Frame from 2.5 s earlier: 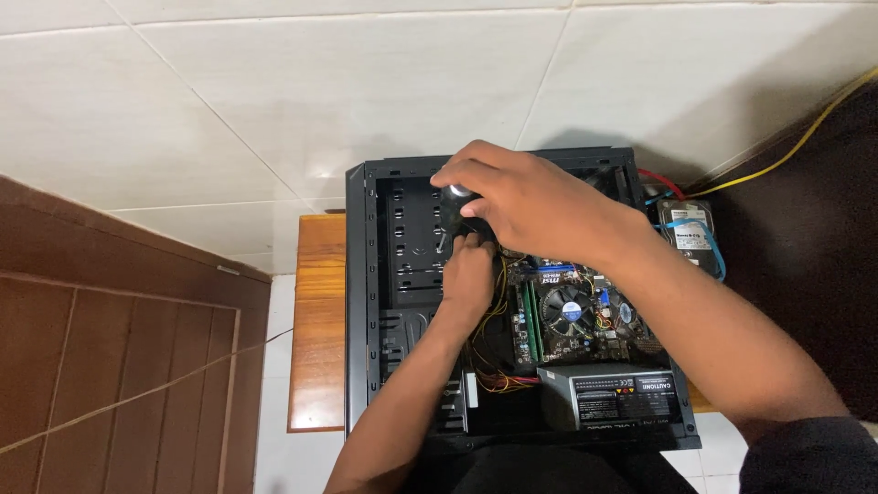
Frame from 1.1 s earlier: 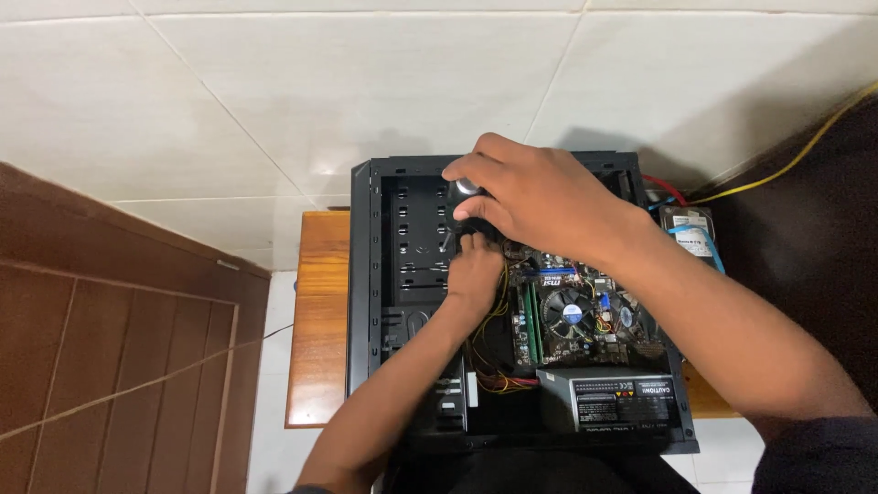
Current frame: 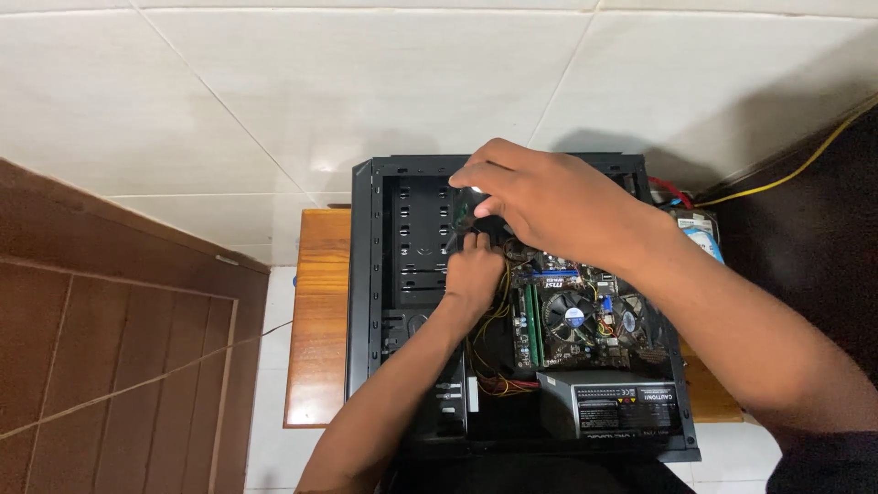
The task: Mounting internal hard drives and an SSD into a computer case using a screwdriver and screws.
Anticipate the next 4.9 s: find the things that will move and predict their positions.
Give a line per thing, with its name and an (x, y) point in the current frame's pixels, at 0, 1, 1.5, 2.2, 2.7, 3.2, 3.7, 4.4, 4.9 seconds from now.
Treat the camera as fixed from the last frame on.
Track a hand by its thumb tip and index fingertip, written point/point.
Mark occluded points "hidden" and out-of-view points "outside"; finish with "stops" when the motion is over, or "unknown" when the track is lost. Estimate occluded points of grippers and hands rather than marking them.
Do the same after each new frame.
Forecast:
green-handled screwdriver: (466, 210) (452, 212) (456, 213) (448, 199) (457, 216) (456, 210) (456, 209) (461, 216) (466, 207)
right hand: (479, 206)/(469, 189) (452, 216)/(450, 189) (450, 220)/(442, 198) (438, 216)/(452, 174) (463, 207)/(443, 201) (443, 201)/(446, 174) (458, 213)/(462, 187) (471, 203)/(454, 196) (462, 213)/(454, 181)

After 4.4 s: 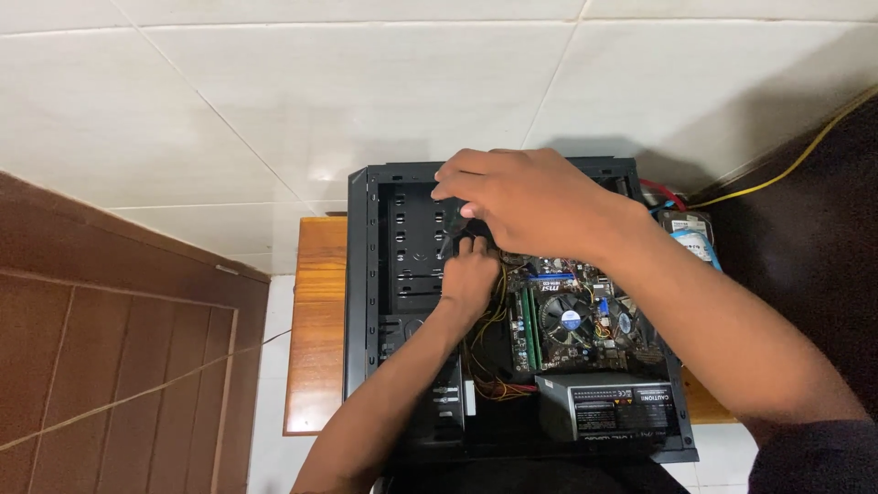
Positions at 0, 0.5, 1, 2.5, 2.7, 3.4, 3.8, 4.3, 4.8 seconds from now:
green-handled screwdriver: (454, 217) (459, 208) (450, 218) (452, 215) (451, 215) (466, 229) (461, 217) (489, 197) (558, 231)
right hand: (464, 203)/(447, 197) (455, 214)/(447, 182) (450, 217)/(436, 196) (443, 222)/(449, 184) (442, 223)/(451, 184) (449, 254)/(458, 213) (438, 226)/(466, 210) (458, 209)/(484, 200) (643, 233)/(602, 240)

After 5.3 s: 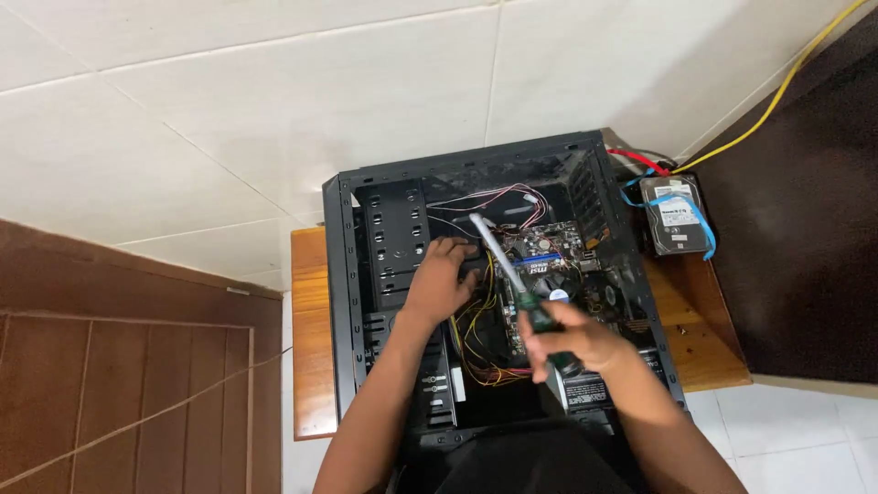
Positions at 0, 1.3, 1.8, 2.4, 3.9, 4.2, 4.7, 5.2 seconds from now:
green-handled screwdriver: (525, 298) (686, 294) (620, 244) (533, 249) (494, 268) (493, 269) (497, 275) (497, 263)
left hand: (473, 272)/(475, 249) (464, 267)/(471, 254) (487, 292)/(493, 266) (494, 283)/(497, 266) (416, 238)/(423, 228) (422, 238)/(426, 229) (424, 236)/(430, 228) (400, 237)/(408, 230)
right hand: (529, 343)/(527, 337) (690, 334)/(698, 325) (566, 269)/(590, 270) (502, 279)/(523, 272) (507, 281)/(501, 260) (509, 282)/(501, 262) (507, 307)/(502, 270) (552, 282)/(535, 249)

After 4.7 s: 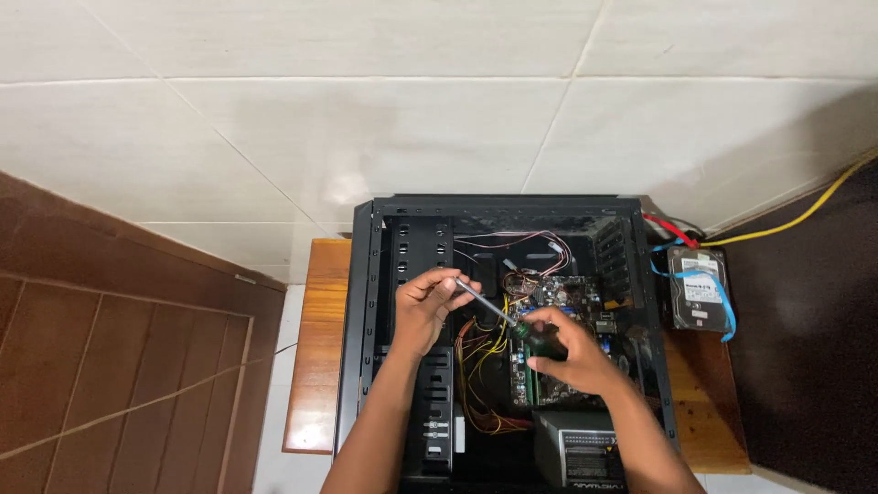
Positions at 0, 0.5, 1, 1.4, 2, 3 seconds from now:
green-handled screwdriver: (516, 325) (521, 320) (529, 286) (531, 280) (524, 287) (457, 264)
small silver screw: (454, 280) (437, 276) (437, 271) (434, 264) (433, 289) (384, 283)
left hand: (451, 278)/(458, 270) (428, 276)/(436, 270) (432, 274)/(439, 267) (450, 275)/(453, 267) (492, 339)/(494, 307) (493, 333)/(488, 303)
right hand: (522, 360)/(521, 321) (576, 350)/(562, 312) (581, 301)/(577, 276) (583, 294)/(579, 269) (571, 295)/(589, 269) (484, 269)/(500, 234)

